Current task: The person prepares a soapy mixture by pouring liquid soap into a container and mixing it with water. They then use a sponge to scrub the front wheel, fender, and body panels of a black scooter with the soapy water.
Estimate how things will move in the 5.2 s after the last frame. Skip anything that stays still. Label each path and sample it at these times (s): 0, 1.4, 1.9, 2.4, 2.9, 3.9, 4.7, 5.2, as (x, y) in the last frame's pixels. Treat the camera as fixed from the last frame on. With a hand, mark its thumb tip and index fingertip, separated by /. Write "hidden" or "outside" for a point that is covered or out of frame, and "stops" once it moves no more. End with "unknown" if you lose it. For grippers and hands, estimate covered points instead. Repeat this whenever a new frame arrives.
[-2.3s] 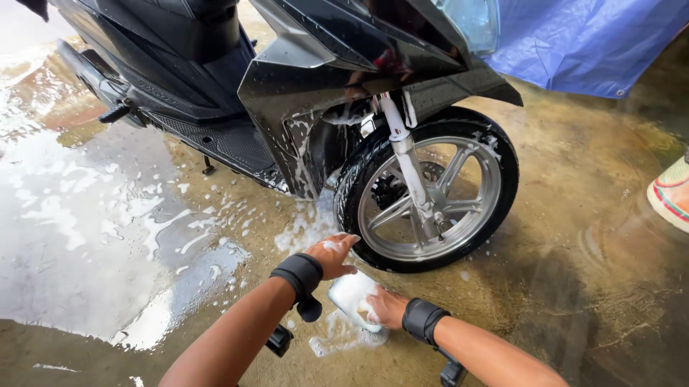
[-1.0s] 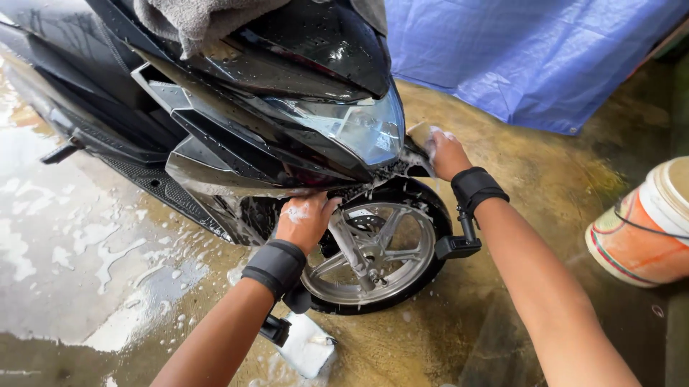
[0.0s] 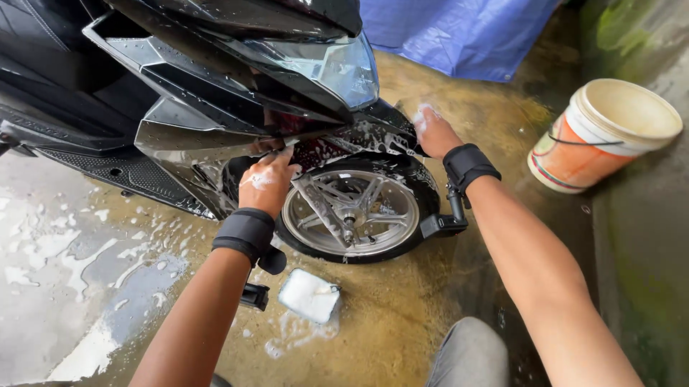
yellow soapy sponge: (418, 118) (318, 158) (285, 159) (251, 171) (351, 216) (349, 142) (402, 218) (361, 143)
scooter front wheel with black fender: (353, 199) (356, 230) (348, 228) (353, 228) (354, 227) (360, 230) (358, 232) (363, 256)
left hand: (297, 168)/(291, 153) (263, 194)/(237, 166) (259, 198)/(239, 165) (261, 202)/(241, 171) (294, 208)/(291, 176) (313, 180)/(292, 150) (343, 182)/(310, 138) (354, 178)/(315, 153)
right hand: (419, 121)/(420, 111) (317, 172)/(329, 149) (284, 176)/(278, 160) (251, 184)/(249, 168) (368, 242)/(364, 231) (346, 147)/(354, 131) (401, 226)/(406, 206) (360, 155)/(364, 141)

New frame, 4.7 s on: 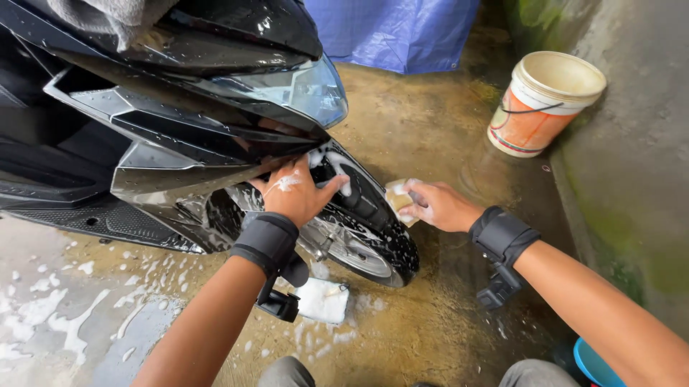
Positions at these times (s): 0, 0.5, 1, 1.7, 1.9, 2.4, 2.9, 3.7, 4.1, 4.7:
yellow soapy sponge: (402, 201) (353, 141) (352, 135) (362, 142) (355, 127) (350, 119) (331, 117) (303, 115) (327, 128) (309, 104)
scooter front wheel with black fender: (355, 226) (371, 195) (372, 175) (378, 163) (377, 159) (378, 132) (370, 143) (376, 160) stops
left hand: (346, 179)/(306, 144) (354, 173)/(312, 157) (355, 173)/(315, 161) (365, 154)/(319, 153) (364, 149)/(319, 150) (370, 131)/(311, 132) (366, 151)/(310, 146) (356, 154)/(308, 163) (359, 157)/(339, 165) (374, 173)/(362, 173)
right hand: (402, 208)/(402, 190) (355, 151)/(355, 139) (352, 136)/(347, 132) (377, 141)/(364, 136) (351, 127)/(348, 126) (349, 117)/(333, 112) (345, 130)/(333, 124) (301, 116)/(293, 107) (336, 135)/(327, 122) (310, 109)/(302, 93)

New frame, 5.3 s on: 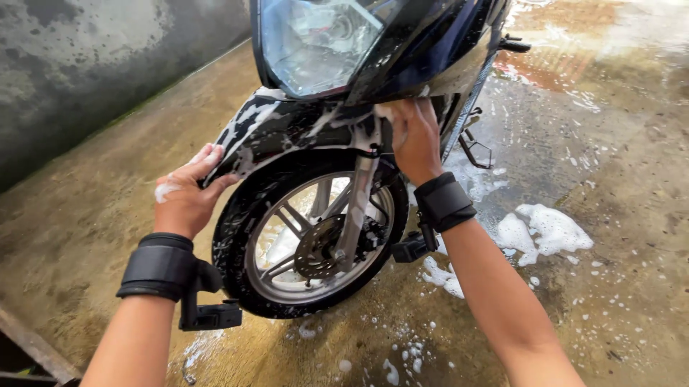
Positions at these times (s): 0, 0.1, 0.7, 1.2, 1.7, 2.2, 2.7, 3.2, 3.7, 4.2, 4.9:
yellow soapy sponge: (392, 113) (392, 115) (415, 119) (404, 125) (404, 124) (405, 124) (403, 130) (416, 124) (419, 115) stops
left hand: (236, 177)/(220, 146) (231, 176)/(216, 147) (240, 160)/(230, 131) (242, 159)/(229, 134) (240, 158)/(228, 133) (240, 155)/(229, 131) (240, 155)/(229, 130) (241, 157)/(230, 130) (237, 155)/(227, 126) (238, 156)/(227, 129) (237, 156)/(228, 132)
right hand: (399, 110)/(397, 90) (399, 120)/(396, 104) (418, 134)/(421, 118) (402, 118)/(401, 118) (404, 126)/(404, 124) (402, 127)/(399, 116) (404, 142)/(406, 138) (412, 123)/(415, 125) (426, 126)/(425, 119) (430, 127)/(426, 116) (424, 130)/(427, 128)

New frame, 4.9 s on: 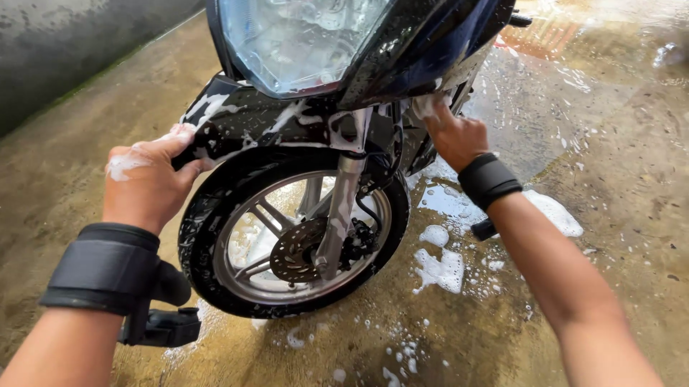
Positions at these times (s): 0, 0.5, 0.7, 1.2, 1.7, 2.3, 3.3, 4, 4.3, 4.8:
yellow soapy sponge: (426, 106) (429, 130) (431, 128) (421, 159) (407, 211) outside outside outside (239, 61) (319, 103)
scooter front wheel with black fender: (295, 220) (296, 222) (295, 221) (301, 222) (294, 231) (260, 240) stops
left hand: (208, 163)/(193, 132) (208, 163)/(191, 130) (207, 163)/(189, 129) (207, 159)/(179, 111) (125, 230)/(114, 202) outside outside outside (253, 59)/(278, 65) (310, 103)/(325, 95)
right hand: (428, 122)/(431, 118) (432, 141)/(431, 133) (433, 140)/(434, 135) (424, 169)/(415, 160) (407, 223)/(402, 204) outside outside outside (232, 61)/(258, 58) (311, 107)/(326, 106)

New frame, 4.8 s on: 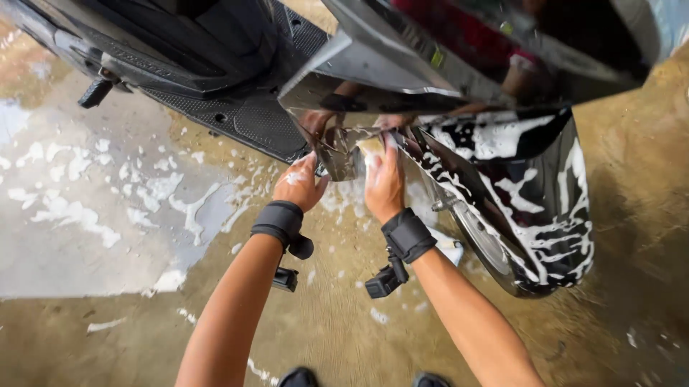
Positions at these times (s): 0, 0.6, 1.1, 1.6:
yellow soapy sponge: (371, 148) (374, 132) (362, 141) (373, 146)
left hand: (327, 177)/(315, 160) (334, 168)/(321, 166) (331, 169)/(319, 170) (335, 163)/(318, 173)
right hand: (372, 159)/(382, 139) (376, 148)/(382, 133) (363, 151)/(358, 139) (373, 166)/(391, 139)

